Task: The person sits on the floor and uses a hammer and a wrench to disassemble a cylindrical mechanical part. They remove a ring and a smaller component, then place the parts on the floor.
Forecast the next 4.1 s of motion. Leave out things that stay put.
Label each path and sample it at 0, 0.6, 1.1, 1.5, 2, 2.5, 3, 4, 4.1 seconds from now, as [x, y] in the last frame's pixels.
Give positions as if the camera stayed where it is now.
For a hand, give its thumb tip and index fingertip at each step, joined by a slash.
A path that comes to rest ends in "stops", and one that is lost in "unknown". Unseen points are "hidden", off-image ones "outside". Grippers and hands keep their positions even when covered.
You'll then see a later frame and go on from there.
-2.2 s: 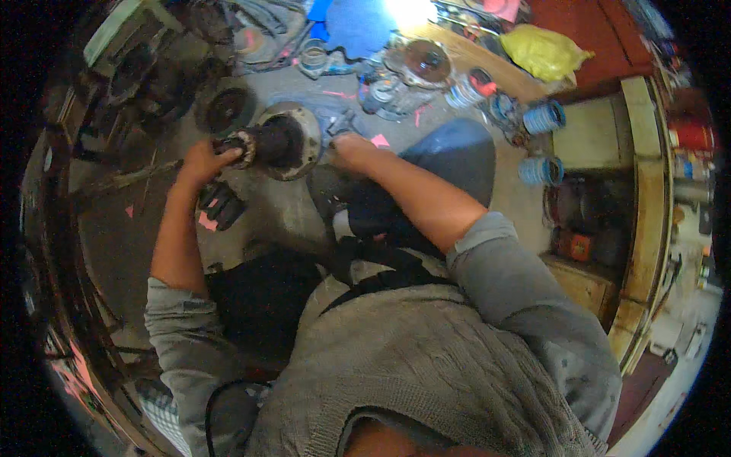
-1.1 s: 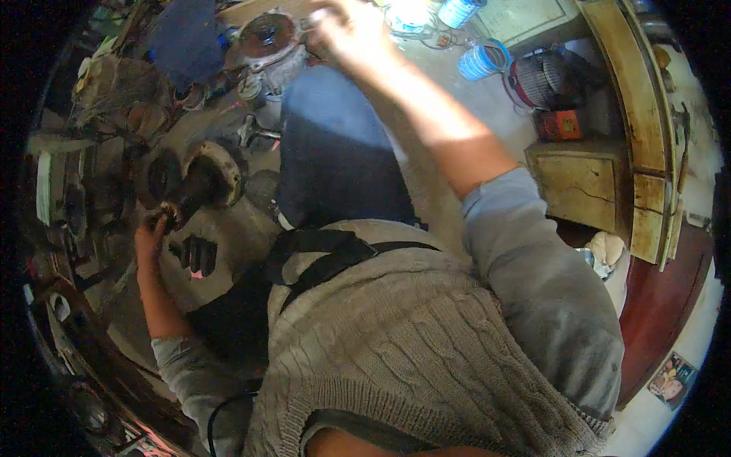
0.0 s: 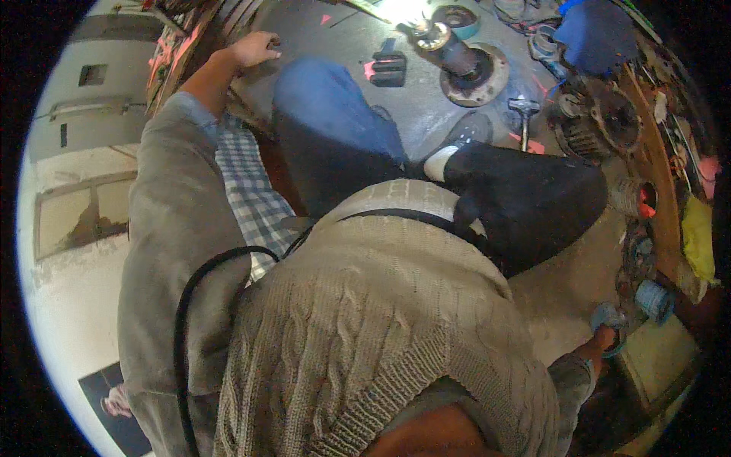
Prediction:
cylindrical rotor assembly with flange: [459, 59] [459, 59] [459, 59] [459, 59] [459, 59] [459, 59] [461, 57] [448, 50] [447, 49]
blue ribbed can: [609, 324] [607, 320] [615, 283] [481, 14] [364, 52] [370, 41] stops
dark ridged metal block: [388, 69] [388, 69] [388, 69] [388, 69] [391, 42] [394, 17] hidden hidden hidden
left hand: [277, 55]/[276, 41] [265, 92]/[263, 79] [281, 29]/[281, 17] outside [338, 16]/[322, 13] [376, 16]/[370, 12] [434, 37]/[432, 32] [436, 13]/[430, 38] [433, 11]/[430, 38]
right hand: [605, 321]/[606, 328] [592, 298]/[594, 299] [626, 285]/[643, 275] [528, 80]/[525, 32] [370, 66]/[375, 65] [465, 11]/[472, 4] [477, 36]/[481, 27] [447, 44]/[441, 17] [448, 44]/[439, 17]

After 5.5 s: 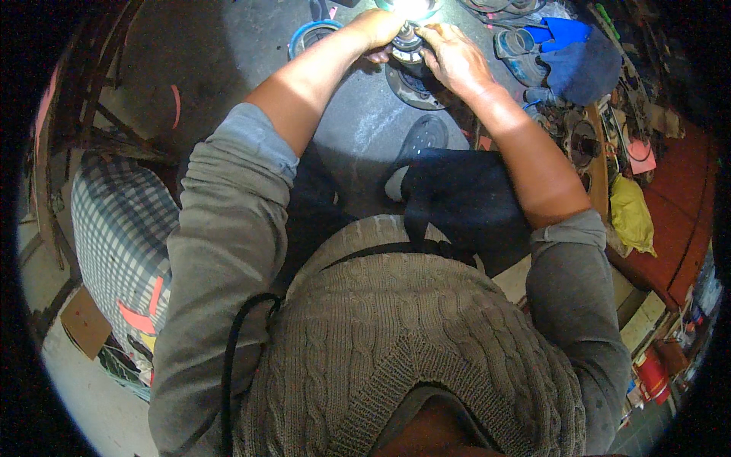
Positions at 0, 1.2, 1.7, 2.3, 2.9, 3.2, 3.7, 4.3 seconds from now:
cylindrical rotor assembly with flange: [415, 61] [419, 61] [420, 63] [430, 68] [456, 72] [425, 40] [326, 42] [321, 45]
left hand: [411, 10]/[396, 43] [394, 22]/[409, 41] [406, 30]/[420, 46] [412, 35]/[429, 43] [424, 42]/[438, 50] outside outside outside/[333, 2]
right hand: [424, 52]/[421, 28] [439, 37]/[439, 38] [437, 31]/[435, 43] [453, 39]/[441, 45] [494, 36]/[466, 37] outside outside outside

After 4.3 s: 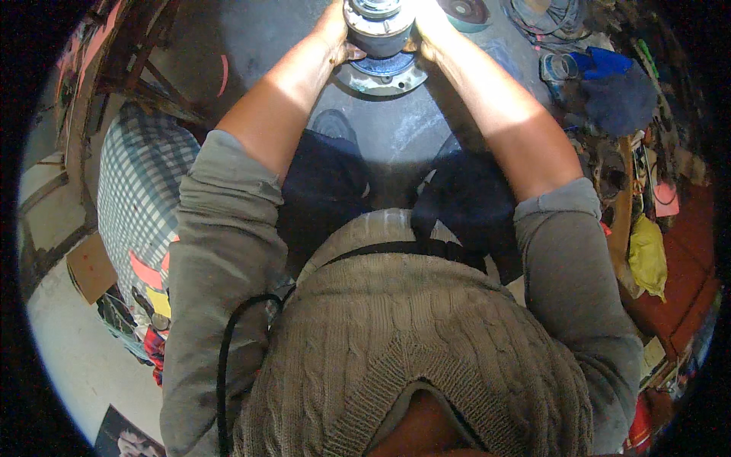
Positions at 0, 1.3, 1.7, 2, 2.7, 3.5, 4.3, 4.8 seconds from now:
left hand: outside outside [363, 5]/outside [367, 1]/outside outside outside unknown
right hand: outside [505, 85]/[518, 65] [488, 105]/[496, 83] [486, 107]/[493, 85] [486, 108]/[491, 87] [456, 136]/[459, 109] [642, 201]/[637, 193] [629, 286]/[622, 267]

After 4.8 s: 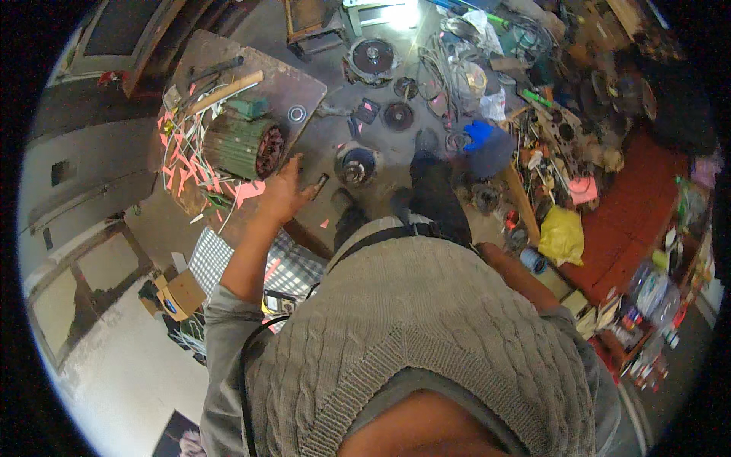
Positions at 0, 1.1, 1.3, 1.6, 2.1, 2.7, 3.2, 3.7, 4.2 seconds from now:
brown wooden chair: [313, 23] [313, 23] [313, 23] [313, 23] outside outside outside outside hidden
left hand: [314, 187]/[300, 153] [301, 93]/[273, 77] [270, 62]/[244, 51] [234, 64]/[216, 54] [182, 98]/[164, 95] [171, 92]/[158, 91] [174, 81]/[158, 86] [153, 86]/[136, 102] [151, 80]/[136, 101]
right hand: [476, 253]/[477, 246] [625, 59]/[628, 53] unknown

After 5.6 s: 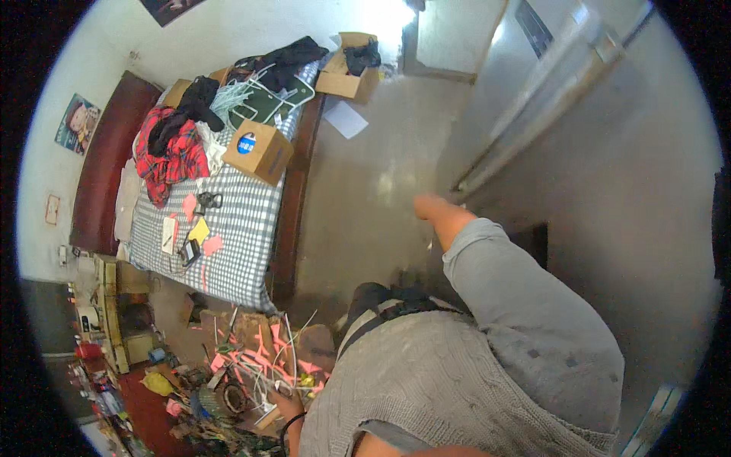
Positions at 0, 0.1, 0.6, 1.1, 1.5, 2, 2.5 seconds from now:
door with glass panels: [451, 37] [451, 37] [451, 37] [451, 37] [451, 37] outside outside
left hand: [293, 378]/[271, 374] [305, 367]/[286, 362] [276, 256]/[267, 254] [289, 162]/[281, 164] [308, 132]/[299, 138] [321, 47]/[315, 48] [327, 75]/[318, 80]
right hand: [423, 212]/[423, 210] [397, 186]/[397, 184] [408, 155]/[411, 156] [444, 119]/[450, 122] [430, 9]/[433, 11] outside outside

